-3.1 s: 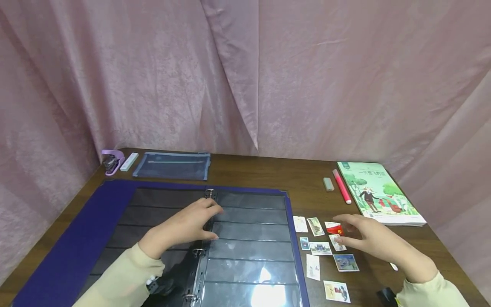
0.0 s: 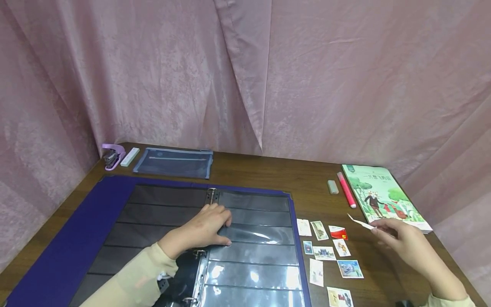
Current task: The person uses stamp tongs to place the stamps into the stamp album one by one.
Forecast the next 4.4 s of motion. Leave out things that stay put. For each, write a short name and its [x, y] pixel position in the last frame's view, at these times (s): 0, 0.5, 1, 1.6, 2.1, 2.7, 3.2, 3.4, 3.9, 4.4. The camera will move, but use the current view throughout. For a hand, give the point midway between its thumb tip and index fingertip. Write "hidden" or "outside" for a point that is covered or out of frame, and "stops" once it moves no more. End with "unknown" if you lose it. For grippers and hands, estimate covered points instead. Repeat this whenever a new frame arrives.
metal stamp tongs: [369, 227] [344, 223] [332, 220] [323, 219] [318, 221] [320, 225] [322, 220] [320, 220] [308, 213] [283, 214]
white stamp with faint drawing: [304, 228] [304, 228] [304, 228] [304, 228] [304, 228] [306, 228] [307, 220] [302, 216] [285, 210] [260, 210]
left hand: [227, 235] [228, 235] [229, 232] [230, 233] [229, 234] [230, 234] [230, 231] [230, 230] [229, 227] [228, 225]
right hand: [368, 227] [346, 226] [335, 223] [328, 223] [325, 224] [326, 224] [328, 218] [325, 215] [308, 210] [282, 210]

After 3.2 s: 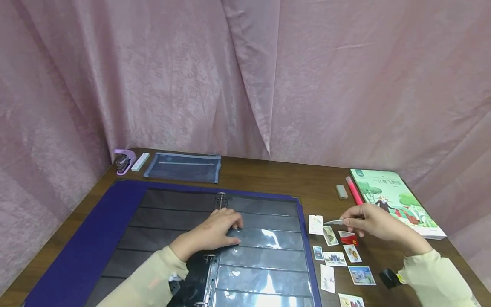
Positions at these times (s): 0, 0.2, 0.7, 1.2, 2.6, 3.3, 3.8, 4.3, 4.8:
metal stamp tongs: [341, 222] [337, 219] [320, 212] [293, 213] [267, 227] [272, 219] [267, 222] [270, 225] [273, 221]
white stamp with faint drawing: [316, 224] [312, 221] [294, 215] [269, 214] [245, 230] [248, 230] [249, 233] [250, 237] [250, 237]
left hand: [239, 235] [239, 234] [238, 231] [237, 229] stops
right hand: [338, 222] [335, 219] [317, 214] [291, 214] [266, 227] [271, 218] [265, 221] [270, 224] [273, 220]

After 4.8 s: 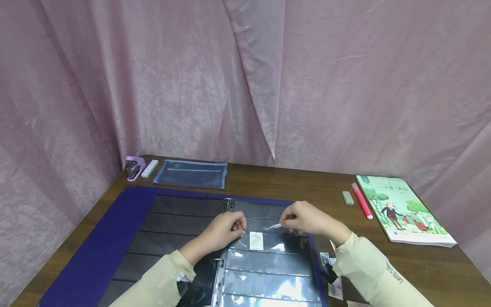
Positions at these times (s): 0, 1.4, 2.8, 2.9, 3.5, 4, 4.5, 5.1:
metal stamp tongs: [279, 225] [336, 222] [360, 237] [359, 238] [357, 237] [359, 235] [359, 230] [345, 221]
olive green picture stamp: [337, 240] [337, 240] [337, 240] [337, 240] [337, 242] [337, 239] [337, 233] [323, 226]
right hand: [279, 224] [335, 221] [356, 236] [355, 236] [353, 236] [355, 235] [356, 229] [343, 221]

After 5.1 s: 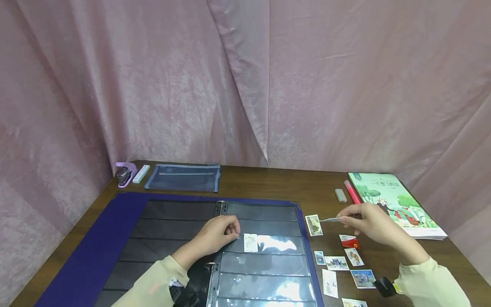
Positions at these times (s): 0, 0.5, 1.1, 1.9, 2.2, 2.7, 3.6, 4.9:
metal stamp tongs: [338, 219] [316, 218] [299, 217] [287, 222] [287, 226] [289, 232] [287, 226] [294, 222]
olive green picture stamp: [314, 225] [295, 224] [276, 223] [265, 227] [265, 232] [266, 239] [266, 241] [267, 242]
right hand: [335, 220] [316, 218] [297, 217] [286, 222] [285, 227] [287, 232] [284, 228] [294, 222]

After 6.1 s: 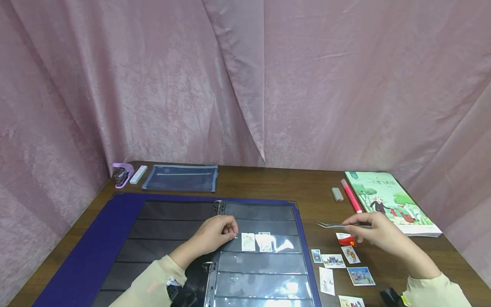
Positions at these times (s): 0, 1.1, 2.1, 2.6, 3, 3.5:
metal stamp tongs: [342, 226] [375, 237] [374, 237] [371, 237] [369, 236] [367, 235]
right hand: [341, 226] [376, 237] [374, 235] [373, 234] [370, 234] [368, 234]

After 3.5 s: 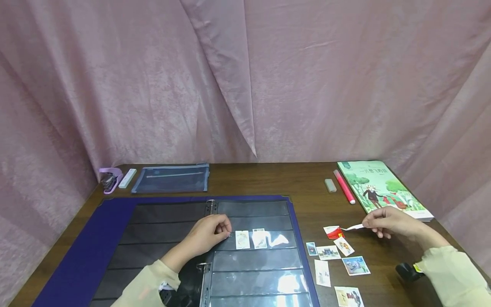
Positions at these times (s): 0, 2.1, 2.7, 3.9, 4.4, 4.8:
metal stamp tongs: [361, 226] [353, 228] [354, 222] [349, 212] [333, 212] [318, 213]
red and white flag stamp: [334, 233] [330, 236] [329, 228] [322, 211] [304, 212] [290, 215]
white stamp with orange figure: [344, 246] [343, 247] [343, 243] [337, 237] stops
right hand: [362, 225] [354, 226] [355, 221] [349, 213] [334, 213] [319, 214]

